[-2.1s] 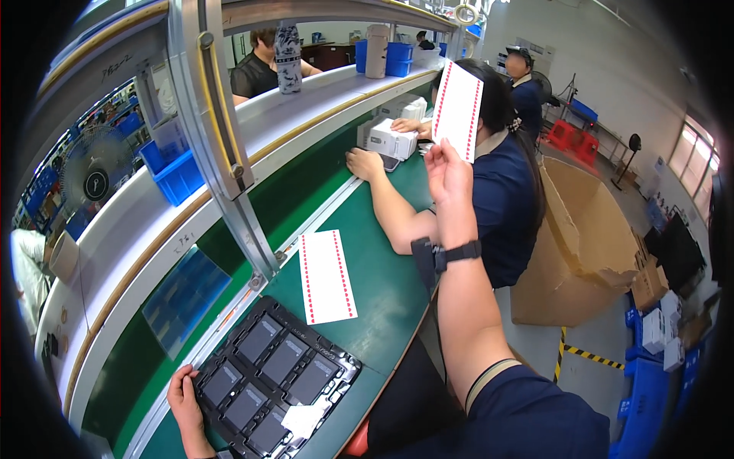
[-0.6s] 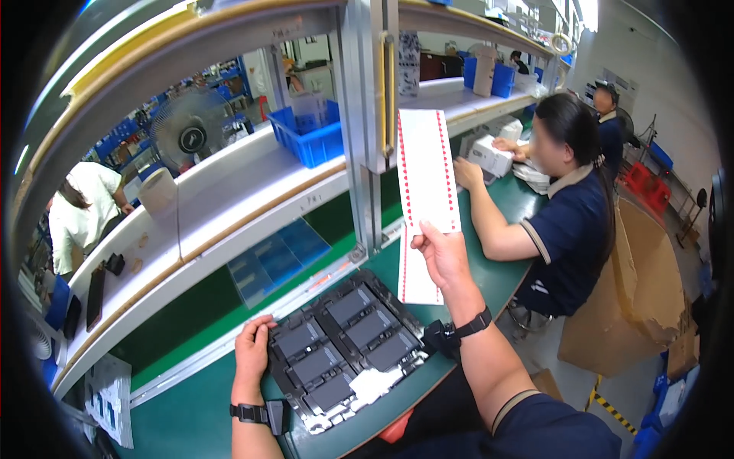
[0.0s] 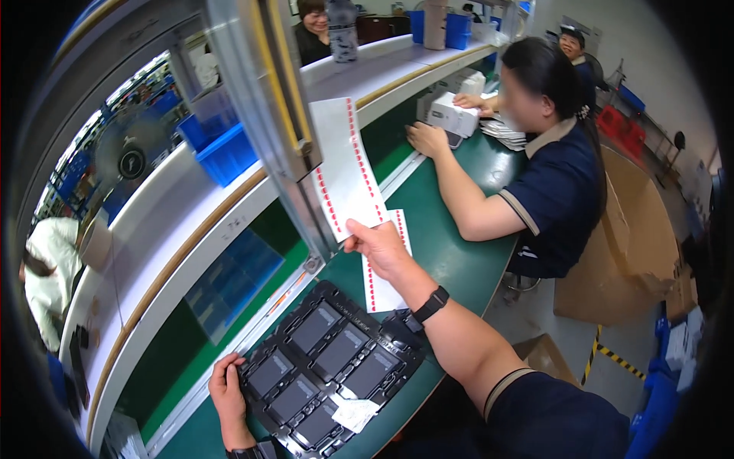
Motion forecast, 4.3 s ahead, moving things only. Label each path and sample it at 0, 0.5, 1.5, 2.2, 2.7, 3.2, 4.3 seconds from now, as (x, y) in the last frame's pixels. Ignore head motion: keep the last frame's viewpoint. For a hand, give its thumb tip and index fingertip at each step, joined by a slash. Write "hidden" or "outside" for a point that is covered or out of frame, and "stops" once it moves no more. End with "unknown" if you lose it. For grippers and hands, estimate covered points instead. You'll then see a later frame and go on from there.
white sticker sheet with red dots: (345, 172) (328, 183) (344, 175) (402, 205) (387, 210) (389, 214) (378, 217)
left hand: (231, 365)/(235, 356) (230, 370)/(234, 360) (230, 364)/(234, 355) (183, 422)/(169, 396) unknown
right hand: (348, 223)/(345, 219) (337, 234)/(334, 238) (359, 224)/(356, 224) (416, 263)/(412, 258) (406, 262)/(405, 255) (411, 264)/(408, 254) (402, 266)/(403, 246)

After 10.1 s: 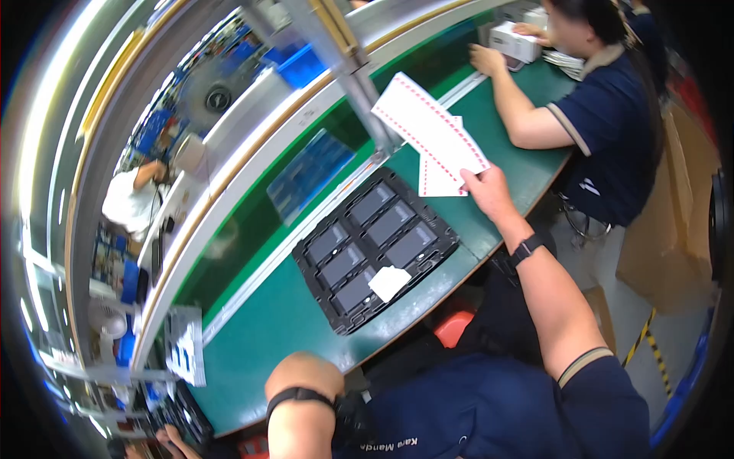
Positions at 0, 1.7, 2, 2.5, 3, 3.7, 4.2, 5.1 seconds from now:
white sticker sheet with red dots: (432, 125) (437, 122) (443, 126) (443, 127) (447, 134) (465, 173) stops
left hand: outside (454, 260)/(462, 212) (454, 256)/(461, 213) (443, 262)/(451, 200) (411, 237)/(411, 192) (423, 253)/(414, 240) (458, 304)/(461, 300) (467, 325)/(477, 321)
right hand: (467, 172)/(466, 163) (468, 166)/(469, 159) (469, 168)/(470, 163) (469, 167)/(470, 162) (472, 168)/(489, 137) (490, 182)/(508, 143) (540, 191)/(474, 193) (483, 239)/(457, 244)

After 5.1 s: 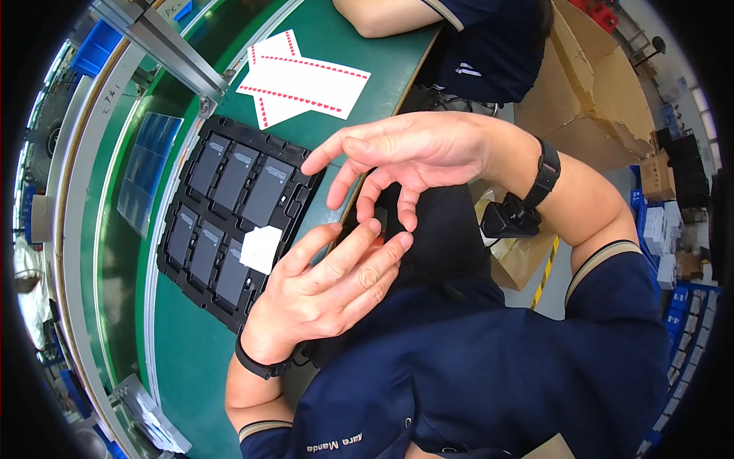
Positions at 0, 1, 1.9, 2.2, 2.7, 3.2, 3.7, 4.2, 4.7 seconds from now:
left hand: (376, 267)/(386, 259) (381, 271)/(394, 262) (360, 250)/(372, 225) (349, 240)/(359, 213) (337, 227)/(337, 187) (348, 233)/(348, 191) (349, 236)/(349, 191) (341, 238)/(357, 197) (325, 223)/(322, 196)
right hand: (341, 146)/(313, 171) (345, 149)/(315, 171) (394, 101)/(309, 70) (398, 96)/(319, 52) (418, 75)/(323, 46) (416, 50)/(338, 52) (419, 51)/(343, 54) (426, 46)/(341, 65) (439, 56)/(340, 50)

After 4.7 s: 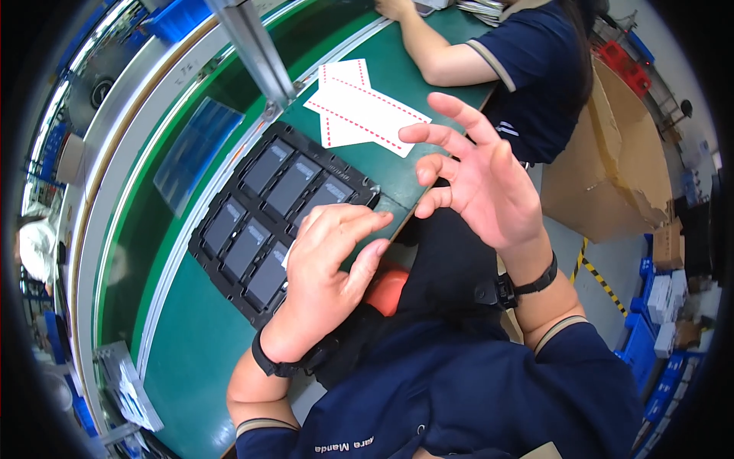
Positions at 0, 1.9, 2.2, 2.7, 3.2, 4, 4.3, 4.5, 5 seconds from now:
left hand: (381, 244)/(386, 220) (300, 398)/(267, 389) outside outside outside outside outside outside outside
right hand: (514, 131)/(429, 99) (436, 206)/(428, 189) (436, 212)/(433, 207) stops

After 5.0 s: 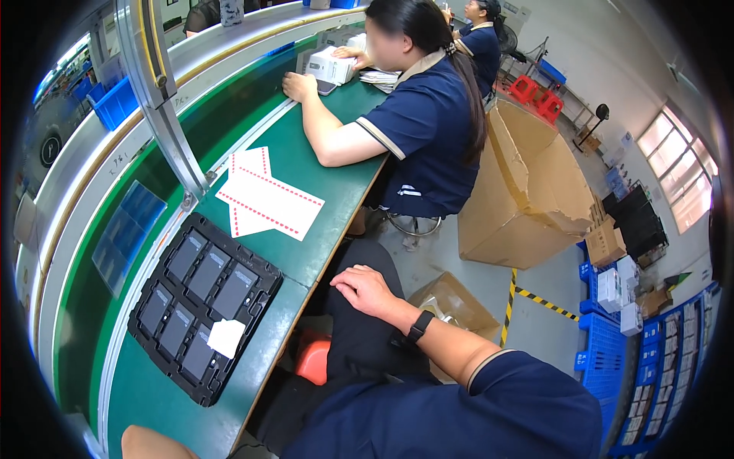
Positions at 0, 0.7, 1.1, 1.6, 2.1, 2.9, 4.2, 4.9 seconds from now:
left hand: outside outside outside outside outside outside (101, 325)/(74, 301) (98, 333)/(69, 301)

